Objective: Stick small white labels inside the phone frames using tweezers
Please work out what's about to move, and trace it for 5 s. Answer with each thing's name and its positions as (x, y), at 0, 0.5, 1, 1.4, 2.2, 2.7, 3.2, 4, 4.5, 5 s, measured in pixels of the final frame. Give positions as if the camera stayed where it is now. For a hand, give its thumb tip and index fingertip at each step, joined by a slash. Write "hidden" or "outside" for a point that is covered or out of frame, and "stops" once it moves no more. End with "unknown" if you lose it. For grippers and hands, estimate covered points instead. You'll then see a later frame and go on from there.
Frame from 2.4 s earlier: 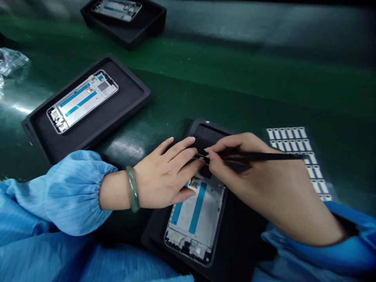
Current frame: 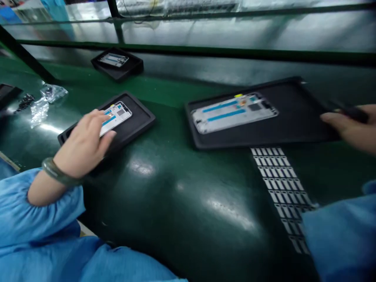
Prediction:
black tweezers: hidden hidden hidden outside outside outside outside outside (364, 242) (292, 185)
black tray with phone frame: (109, 125) (104, 131) (160, 171) (188, 207) (212, 246) (211, 243) (211, 243) (211, 243) (211, 243) (213, 238)
small white label: hidden hidden hidden hidden hidden hidden hidden (337, 257) (249, 212) (231, 175)
left hand: (113, 134)/(111, 118) (80, 115)/(81, 119) (128, 144)/(129, 142) (153, 172)/(162, 162) (181, 228)/(193, 211) outside/(310, 266) outside/(305, 263) (329, 263)/(313, 251) (230, 213)/(223, 204) (212, 188)/(211, 179)

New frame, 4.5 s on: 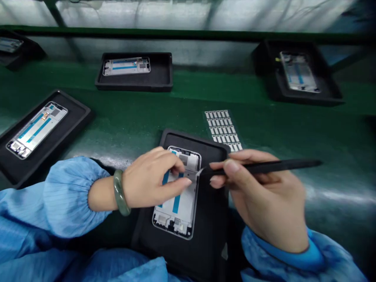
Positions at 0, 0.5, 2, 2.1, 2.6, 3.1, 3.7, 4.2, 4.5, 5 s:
black tweezers: (261, 167) (224, 140) (214, 145) (213, 145) (212, 145) (227, 144) (215, 144) (213, 146) (213, 146) (217, 150)
small white label: (199, 172) (185, 145) (174, 156) (174, 156) (173, 155) hidden hidden hidden hidden hidden
left hand: (186, 178)/(182, 172) (173, 161)/(172, 153) (171, 178)/(167, 161) (171, 178)/(167, 161) (170, 178)/(172, 160) (169, 170)/(174, 159) stops
right hand: (223, 161)/(228, 154) (199, 135)/(204, 136) (184, 144)/(190, 144) (184, 144)/(190, 144) (183, 143)/(189, 144) (195, 138)/(202, 137) (185, 143)/(190, 138) (182, 144)/(186, 140) (181, 144)/(184, 142) (184, 145)/(186, 143)

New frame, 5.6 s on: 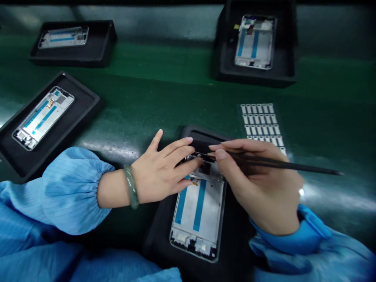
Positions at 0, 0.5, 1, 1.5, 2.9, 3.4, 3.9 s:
black tweezers: (269, 163) (270, 162) (267, 160) (269, 159) (260, 154) (270, 157) (268, 162)

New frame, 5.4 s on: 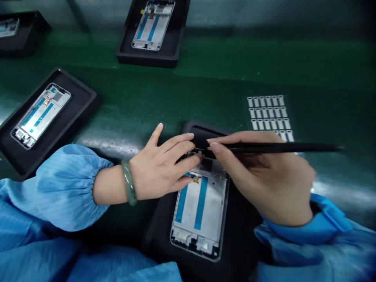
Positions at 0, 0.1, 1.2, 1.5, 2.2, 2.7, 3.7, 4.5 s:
black tweezers: (271, 148) (277, 149) (276, 130) outside hidden outside hidden (361, 174)
black tray with phone frame: (204, 203) (203, 202) (213, 197) (272, 50) (309, 18) stops
black tray with phone frame: (153, 29) (153, 29) (153, 29) (153, 29) (149, 79) (185, 192) (197, 201) (197, 201)
small white label: hidden hidden hidden hidden hidden hidden (320, 215) (233, 161)
left hand: (194, 174)/(200, 158) (193, 173)/(200, 157) (192, 162)/(203, 140) (141, 74)/(145, 55) (160, 124)/(165, 123) outside/(215, 258) (308, 232)/(292, 202) (205, 180)/(199, 155)
right hand: (214, 144)/(218, 141) (216, 145)/(222, 141) (263, 128)/(259, 121) (358, 31)/(357, 64) outside (318, 193)/(313, 181) outside (272, 159)/(267, 144)

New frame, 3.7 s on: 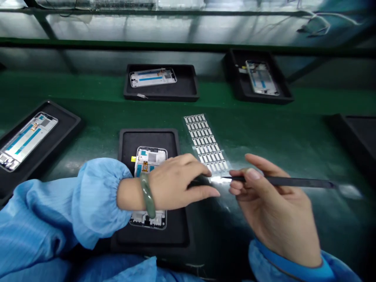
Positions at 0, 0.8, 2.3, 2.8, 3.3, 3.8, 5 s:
black tweezers: (277, 182) (210, 149) (182, 149) (187, 142) (178, 139) stops
small white label: (216, 180) (169, 155) (147, 154) hidden hidden hidden hidden
left hand: (215, 194)/(210, 179) (158, 173)/(154, 156) (151, 184)/(148, 161) (149, 179)/(151, 159) (151, 181)/(152, 158) stops
right hand: (241, 168)/(242, 155) (181, 148)/(183, 142) (155, 148)/(162, 152) (160, 140)/(167, 139) (153, 142)/(158, 141) stops

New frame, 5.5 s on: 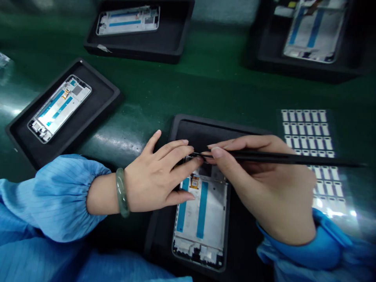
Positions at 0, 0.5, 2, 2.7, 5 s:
black tweezers: (281, 159) (284, 164) (279, 160) (269, 154) hidden
black tray with phone frame: (205, 202) (204, 201) (207, 202) (204, 201) outside
black tray with phone frame: (310, 35) (310, 35) (310, 35) (310, 35) (204, 37)
left hand: (197, 197)/(202, 160) (197, 196)/(200, 159) (197, 195)/(202, 160) (193, 193)/(199, 159) (174, 90)/(177, 89)

